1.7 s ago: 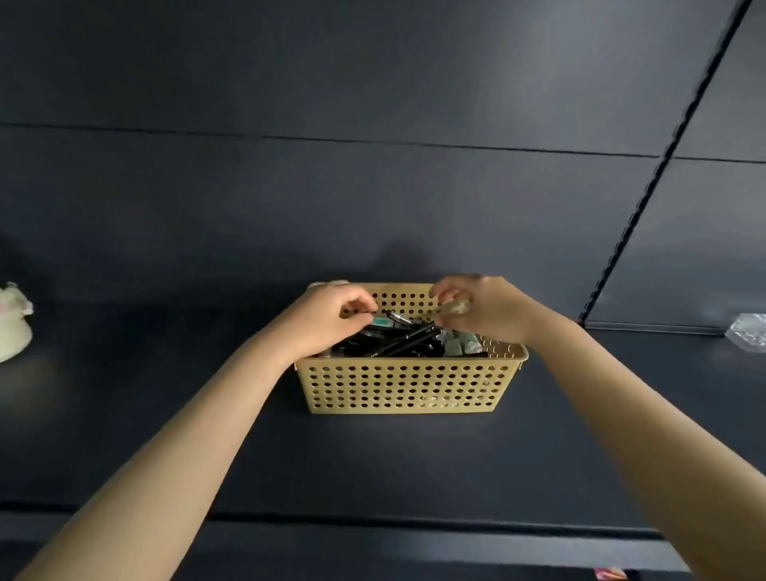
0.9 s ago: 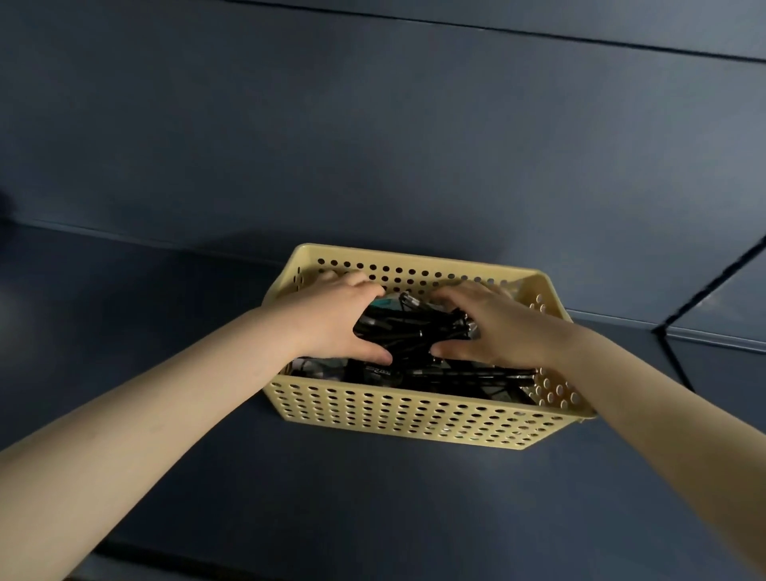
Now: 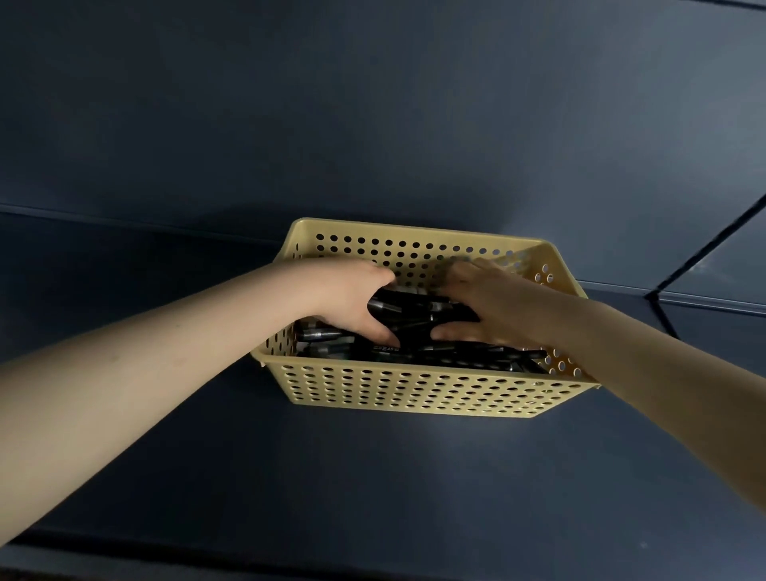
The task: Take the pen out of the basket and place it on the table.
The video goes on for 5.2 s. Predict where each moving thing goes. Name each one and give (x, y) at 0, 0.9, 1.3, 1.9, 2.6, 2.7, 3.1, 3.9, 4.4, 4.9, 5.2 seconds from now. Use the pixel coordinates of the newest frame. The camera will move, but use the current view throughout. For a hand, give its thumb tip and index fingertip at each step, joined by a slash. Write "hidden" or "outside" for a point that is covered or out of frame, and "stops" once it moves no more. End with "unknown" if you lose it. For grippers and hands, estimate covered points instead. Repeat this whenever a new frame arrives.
pair of black pens: hidden (385, 284) (393, 263) (377, 250) (407, 236) (510, 233) hidden outside outside outside outside
bunch of black pens: hidden (458, 299) (481, 271) (516, 232) (642, 206) (701, 214) outside outside outside outside outside
white and teal eraser: hidden hidden hidden hidden (617, 239) (651, 263) outside outside outside outside outside
left hand: (399, 344)/(392, 293) (402, 320)/(391, 308) (420, 279)/(392, 294) (407, 238)/(407, 252) (417, 129)/(419, 153) (454, 97)/(468, 124) outside outside outside outside outside
right hand: (428, 332)/(430, 296) (434, 313)/(441, 310) (440, 280)/(456, 293) (499, 209)/(508, 268) (659, 155)/(607, 216) (728, 160)/(656, 226) outside outside outside outside outside

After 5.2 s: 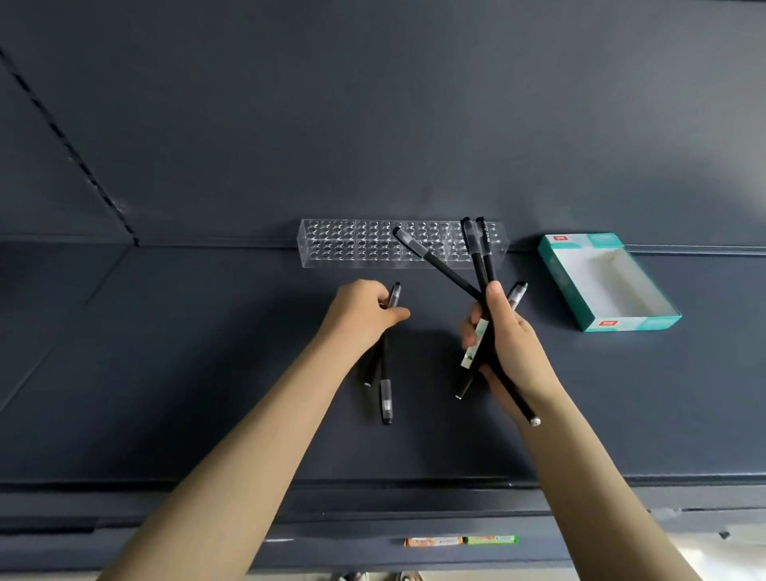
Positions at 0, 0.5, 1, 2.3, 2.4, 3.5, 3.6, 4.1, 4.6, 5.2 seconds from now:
pair of black pens: (383, 355) (385, 358) (372, 343) (416, 342) stops
bunch of black pens: (488, 314) (493, 315) (498, 317) (463, 329) (460, 321) (392, 336) (394, 333) (390, 340) (394, 343) (389, 331)
white and teal eraser: (474, 344) (478, 346) (482, 346) (464, 375) (465, 374) (477, 346) (477, 346) (477, 346) (475, 337) (461, 332)
left hand: (405, 308)/(379, 313) (406, 307)/(382, 307) (393, 285)/(389, 291) (447, 270)/(464, 280) (437, 253)/(454, 263) (395, 312)/(377, 320) (395, 310)/(380, 313) (371, 315)/(352, 289) (428, 400)/(391, 322) (482, 397)/(445, 346)
right hand: (488, 280)/(473, 320) (494, 284)/(480, 325) (500, 284)/(484, 326) (463, 299)/(457, 357) (464, 295)/(459, 355) (481, 299)/(492, 323) (480, 299)/(493, 324) (484, 297)/(493, 326) (494, 293)/(493, 319) (482, 296)/(478, 311)

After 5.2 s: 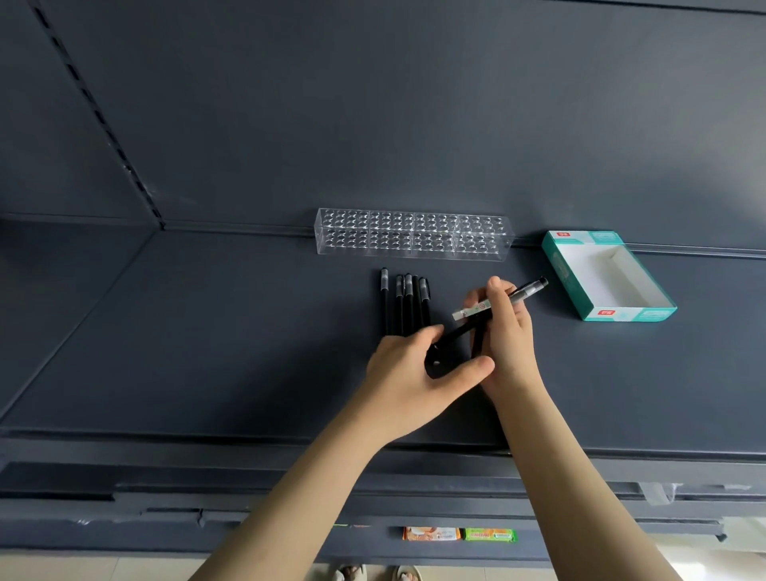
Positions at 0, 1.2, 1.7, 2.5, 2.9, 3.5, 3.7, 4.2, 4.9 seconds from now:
white and teal eraser: (467, 313) (474, 325) (466, 327) hidden hidden (626, 329) (654, 350) (633, 358) hidden
left hand: (486, 362)/(452, 324) (367, 317)/(366, 304) (374, 308)/(370, 300) (407, 350)/(395, 307) (407, 346)/(394, 308) (533, 335)/(537, 315) (594, 324)/(593, 295) (589, 309)/(584, 293) (128, 374)/(111, 332)
right hand: (487, 280)/(484, 293) (467, 297)/(462, 296) (454, 287)/(452, 303) (441, 297)/(458, 316) (437, 295)/(441, 309) (632, 319)/(643, 305) (649, 339)/(651, 325) (630, 343)/(632, 333) (246, 324)/(244, 283)

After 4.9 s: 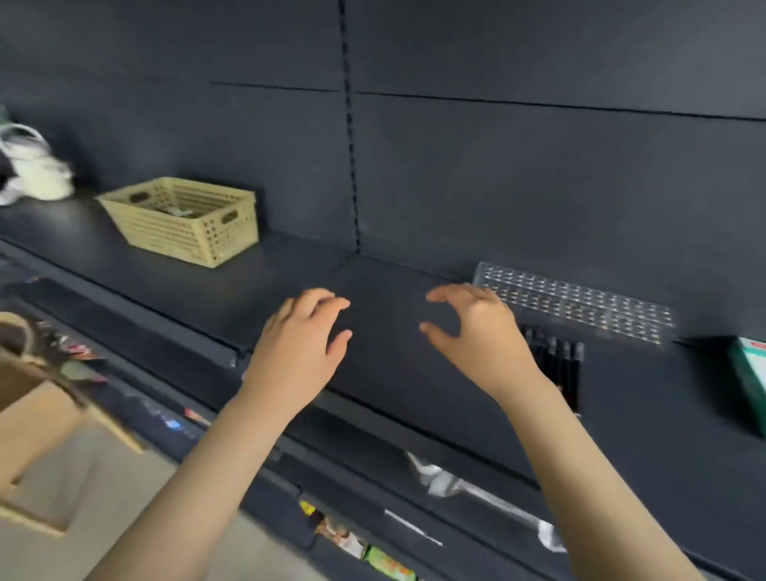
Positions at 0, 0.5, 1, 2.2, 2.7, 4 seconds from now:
handful of black pens: hidden hidden hidden hidden (190, 210) (202, 165)
left hand: (343, 332)/(341, 303) (109, 236)/(112, 216) (121, 193)/(128, 184) (153, 187)/(161, 176) stops
right hand: (423, 323)/(428, 295) (175, 223)/(184, 203) (167, 195)/(180, 188) (156, 218)/(187, 218) (166, 223)/(190, 220) (193, 164)/(199, 162)

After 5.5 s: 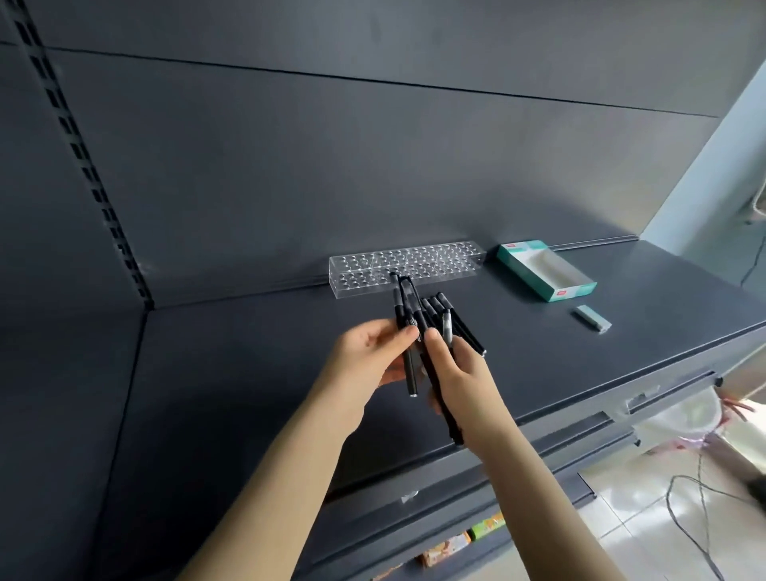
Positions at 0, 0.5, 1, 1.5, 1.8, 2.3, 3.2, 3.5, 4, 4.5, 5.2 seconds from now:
handful of black pens: (423, 350) (430, 322) (413, 338) (415, 330) (418, 335) (431, 339) (434, 326) stops
pair of white and teal erasers: hidden hidden (485, 305) (488, 303) (491, 302) (490, 302) (511, 305) (502, 305) (494, 298) (497, 300) (553, 298)
left hand: (414, 331)/(419, 329) (423, 304)/(430, 305) (411, 323)/(404, 334) (418, 309)/(394, 306) (408, 318)/(390, 318) (427, 332)/(414, 321) (453, 283)/(449, 272) (471, 280)/(472, 281) (370, 291)/(381, 292) (383, 295)/(384, 295) (536, 323)/(530, 280)
right hand: (427, 327)/(421, 354) (433, 309)/(423, 319) (466, 307)/(468, 300) (469, 302)/(468, 301) (470, 301)/(471, 298) (471, 301)/(471, 299) (493, 308)/(468, 304) (487, 300)/(467, 315) (474, 295)/(474, 285) (483, 293)/(479, 287) (542, 292)/(528, 290)

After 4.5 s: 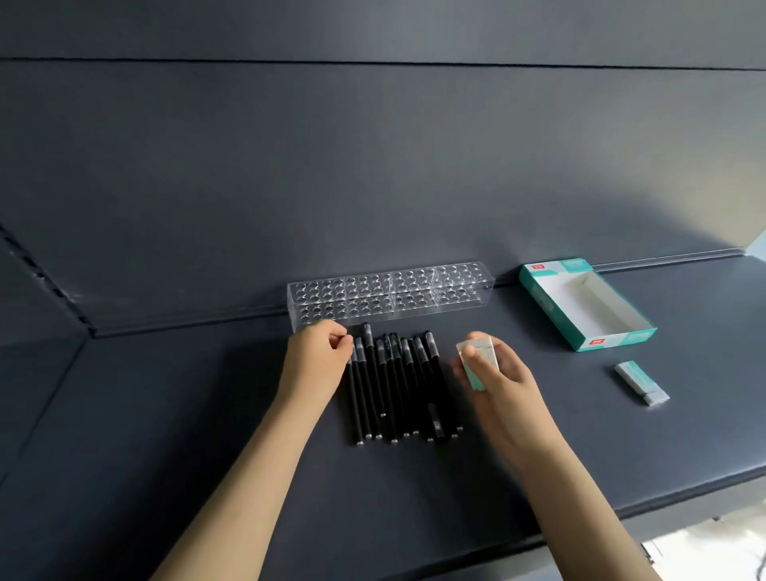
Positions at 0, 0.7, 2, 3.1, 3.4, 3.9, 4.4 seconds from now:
pair of white and teal erasers: (479, 363) (560, 372) (676, 402) hidden hidden hidden hidden
left hand: (344, 335)/(348, 334) (535, 401)/(530, 338) (407, 451)/(390, 404) outside outside outside outside
right hand: (464, 349)/(462, 338) (548, 357)/(529, 351) (536, 386)/(543, 355) outside outside outside outside

